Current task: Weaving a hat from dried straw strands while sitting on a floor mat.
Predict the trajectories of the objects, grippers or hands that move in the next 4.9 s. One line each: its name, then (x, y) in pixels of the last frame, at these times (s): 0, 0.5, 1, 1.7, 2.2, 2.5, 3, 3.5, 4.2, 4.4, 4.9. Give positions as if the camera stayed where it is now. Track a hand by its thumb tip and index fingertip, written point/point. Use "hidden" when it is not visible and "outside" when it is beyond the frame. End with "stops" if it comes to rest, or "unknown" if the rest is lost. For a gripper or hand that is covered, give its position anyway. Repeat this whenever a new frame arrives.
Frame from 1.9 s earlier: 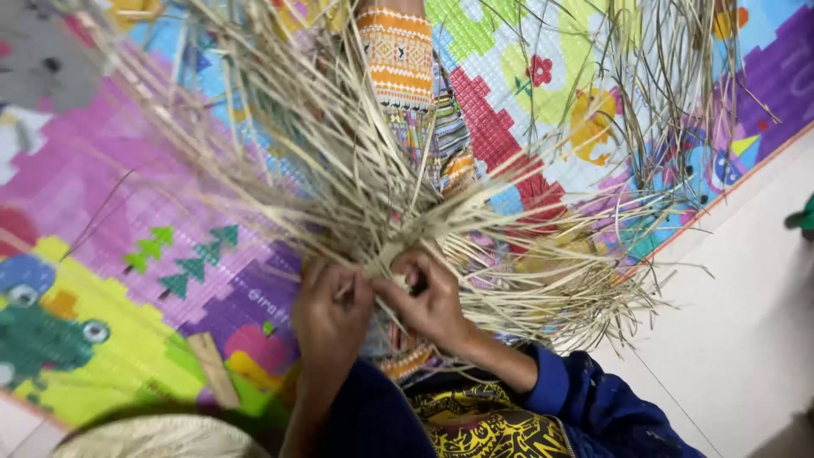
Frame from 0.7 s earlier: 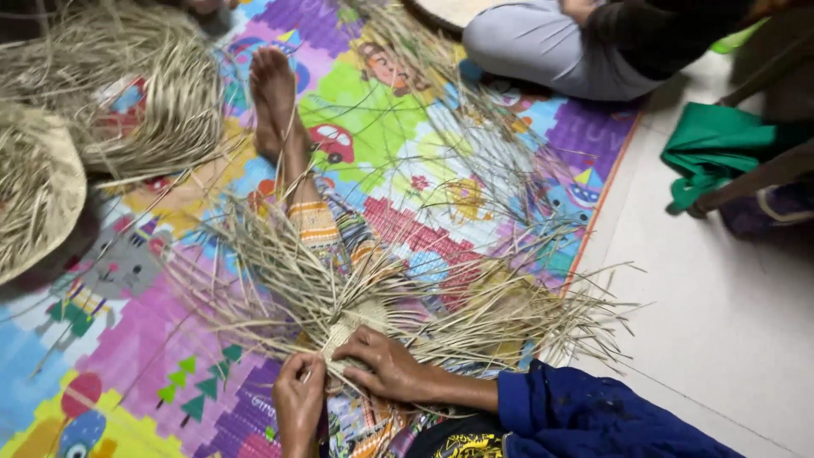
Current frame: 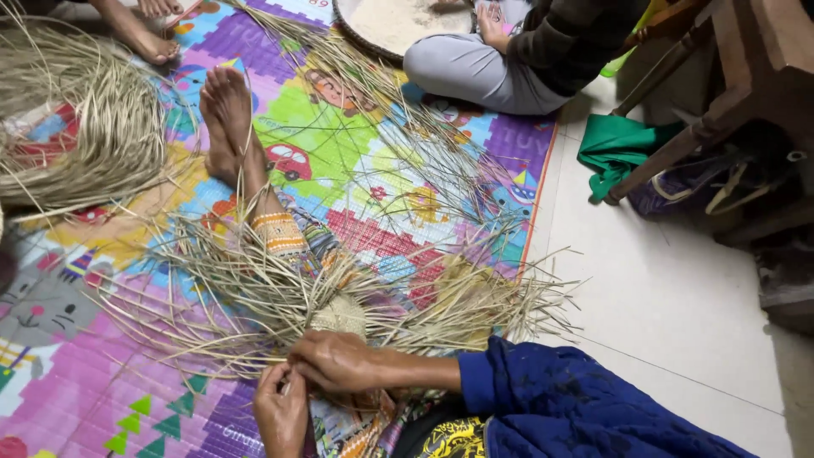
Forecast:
partly woven straw hat with long loose strands: (338, 321) (335, 314) (318, 329) (292, 349) (303, 351) (311, 340) (286, 329) (296, 332) (305, 346) (307, 342) (293, 346)
left hand: (302, 374)/(301, 370) (295, 370)/(296, 363) (287, 373)/(290, 373) (276, 380)/(281, 378) (283, 385)/(285, 381) (292, 381)/(293, 374) (281, 368)/(276, 364) (270, 369)/(269, 367) (282, 371)/(281, 375) stops
right hand: (299, 366)/(299, 360) (299, 364)/(292, 351) (301, 392)/(297, 386) (289, 374)/(288, 367) (306, 393)/(313, 379) (302, 378)/(304, 366) (273, 355)/(268, 337) (288, 378)/(290, 374) (302, 375)/(313, 373) (297, 377)/(306, 371) (260, 370)/(269, 361)

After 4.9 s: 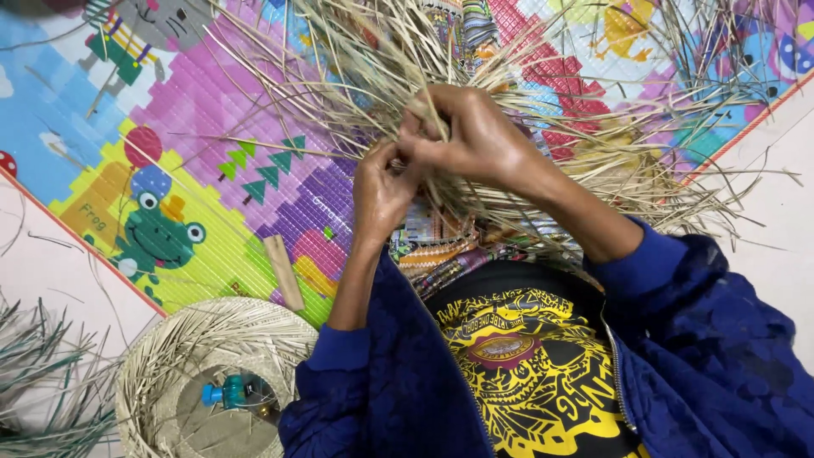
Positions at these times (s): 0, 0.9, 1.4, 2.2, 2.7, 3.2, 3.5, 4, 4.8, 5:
left hand: (422, 162)/(419, 165) (423, 161)/(416, 133) (420, 147)/(406, 143) (427, 159)/(419, 162) (423, 158)/(415, 168) (409, 152)/(408, 155) (413, 152)/(412, 157) (411, 157)/(407, 163) (426, 147)/(413, 147) (425, 153)/(420, 144)
right hand: (409, 151)/(419, 144) (420, 131)/(411, 126) (448, 163)/(444, 148) (453, 174)/(459, 168) (387, 141)/(401, 144) (431, 176)/(434, 161) (431, 182)/(431, 173) (436, 183)/(447, 182) (433, 138)/(437, 124) (429, 145)/(431, 129)

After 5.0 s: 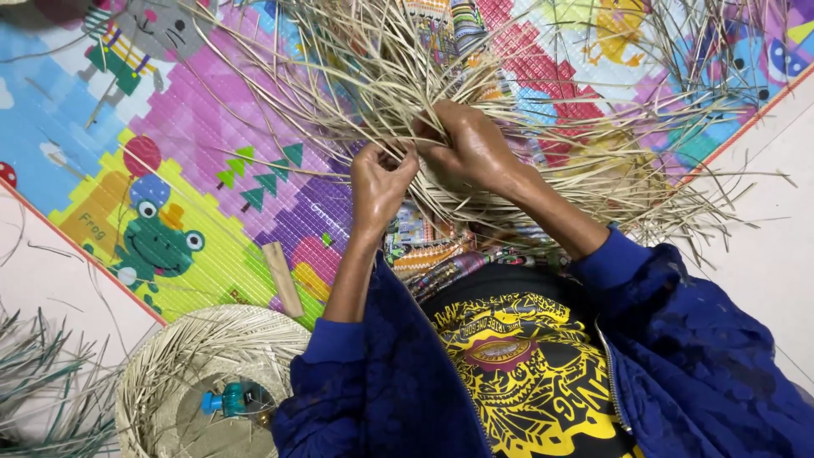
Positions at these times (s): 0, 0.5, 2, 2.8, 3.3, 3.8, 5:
partly woven straw hat with long loose strands: (435, 146) (431, 147) (444, 145) (428, 165) (424, 169) (434, 157) (436, 151)
left hand: (420, 156)/(415, 147) (412, 148)/(400, 143) (409, 148)/(405, 148) (200, 83)/(206, 92) (385, 206)/(381, 188) (399, 167)/(398, 164) (409, 163)/(408, 177)
right hand: (424, 147)/(426, 132) (431, 153)/(429, 145) (529, 167)/(532, 147) (429, 198)/(449, 199) (428, 201)/(447, 202) (438, 207)/(450, 206) (434, 189)/(426, 155)

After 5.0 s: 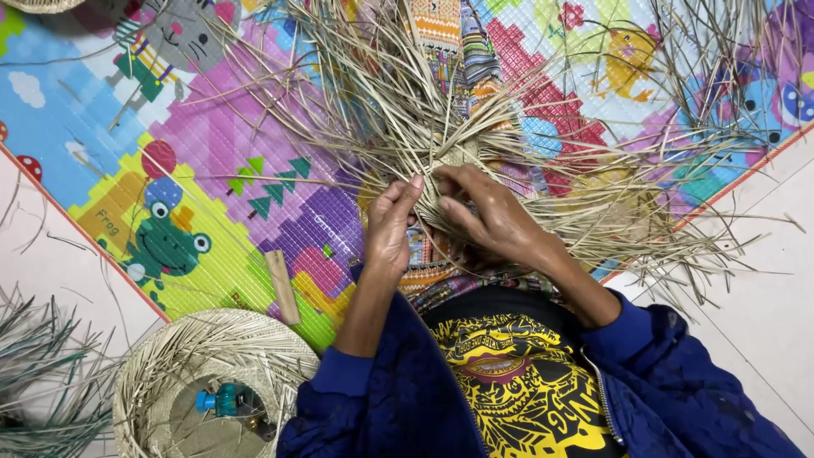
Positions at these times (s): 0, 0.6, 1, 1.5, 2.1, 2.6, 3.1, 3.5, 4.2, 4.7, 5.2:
partly woven straw hat with long loose strands: (448, 168) (442, 165) (441, 170) (456, 172) (453, 169) (441, 167) (445, 173) (440, 175) (449, 182) stops
left hand: (421, 178)/(419, 191) (428, 184)/(421, 177) (422, 182)/(398, 156) (438, 171)/(424, 159) (393, 187)/(401, 186) (413, 176)/(412, 171) (351, 180)/(350, 188) (34, 308)/(36, 303) (410, 195)/(406, 191) (405, 194)/(406, 196) (403, 199)/(406, 200)
right hand: (444, 204)/(438, 172) (443, 173)/(438, 163) (438, 165)/(447, 164) (378, 238)/(378, 232) (424, 179)/(420, 178) (435, 164)/(432, 169) (436, 163)/(436, 170) (429, 163)/(437, 171) (441, 203)/(445, 197) (444, 204)/(449, 207) (446, 202)/(448, 196)

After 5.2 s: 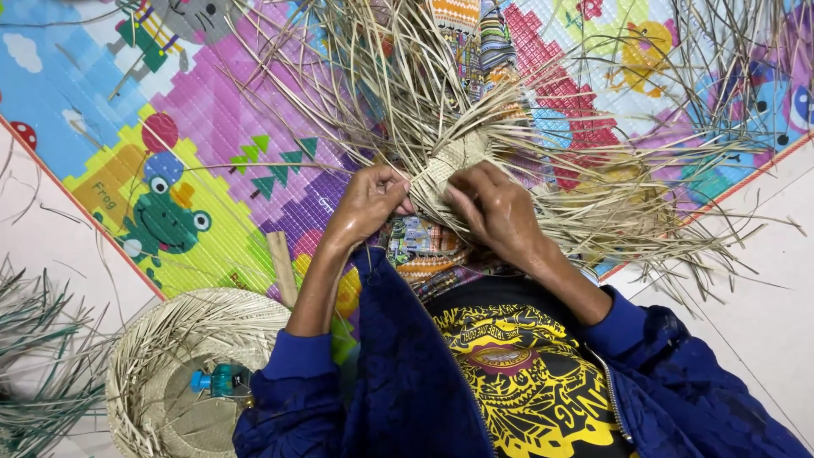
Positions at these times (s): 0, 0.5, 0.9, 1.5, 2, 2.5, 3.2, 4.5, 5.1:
left hand: (406, 186)/(409, 187) (407, 195)/(411, 188) (411, 191)/(416, 184) (422, 187)/(425, 184) (421, 184)/(425, 185) (420, 182)/(422, 182) (422, 182)/(426, 179) (433, 186)/(430, 184) (432, 176)/(431, 175)
right hand: (452, 191)/(454, 185) (407, 175)/(404, 168) (427, 200)/(431, 195) (441, 208)/(444, 200) (441, 199)/(450, 199) (434, 159)/(439, 161) (439, 199)/(443, 195) (443, 168)/(447, 169) (448, 190)/(451, 177)

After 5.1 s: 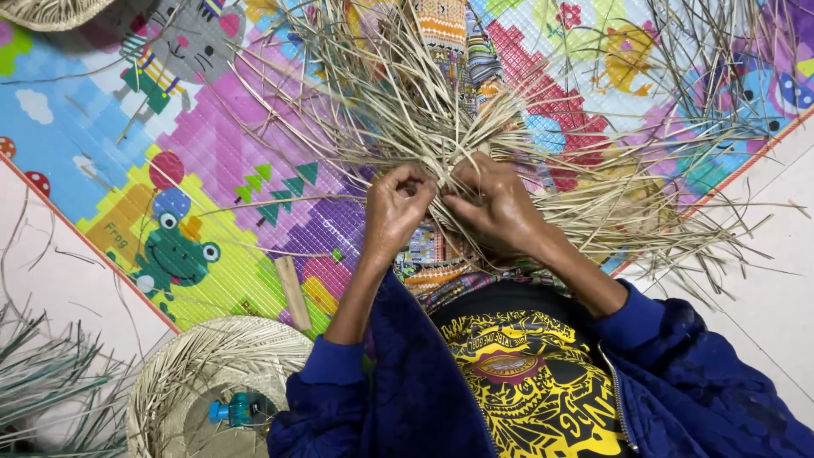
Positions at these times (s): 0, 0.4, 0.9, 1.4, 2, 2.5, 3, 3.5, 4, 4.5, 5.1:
left hand: (432, 186)/(431, 185) (436, 183)/(435, 189) (435, 185)/(430, 193) (438, 189)/(433, 194) (434, 180)/(431, 178) (426, 184)/(426, 178) (426, 179)/(425, 175) (432, 178)/(428, 185) (438, 179)/(432, 183) (435, 181)/(429, 184) (430, 183)/(421, 172)
right hand: (449, 198)/(451, 186) (467, 207)/(469, 193) (462, 198)/(468, 199) (457, 205)/(466, 192) (445, 162)/(452, 157) (437, 170)/(441, 159) (452, 205)/(453, 200) (462, 196)/(461, 186) (449, 193)/(452, 195) (440, 163)/(456, 162) (444, 176)/(452, 165)

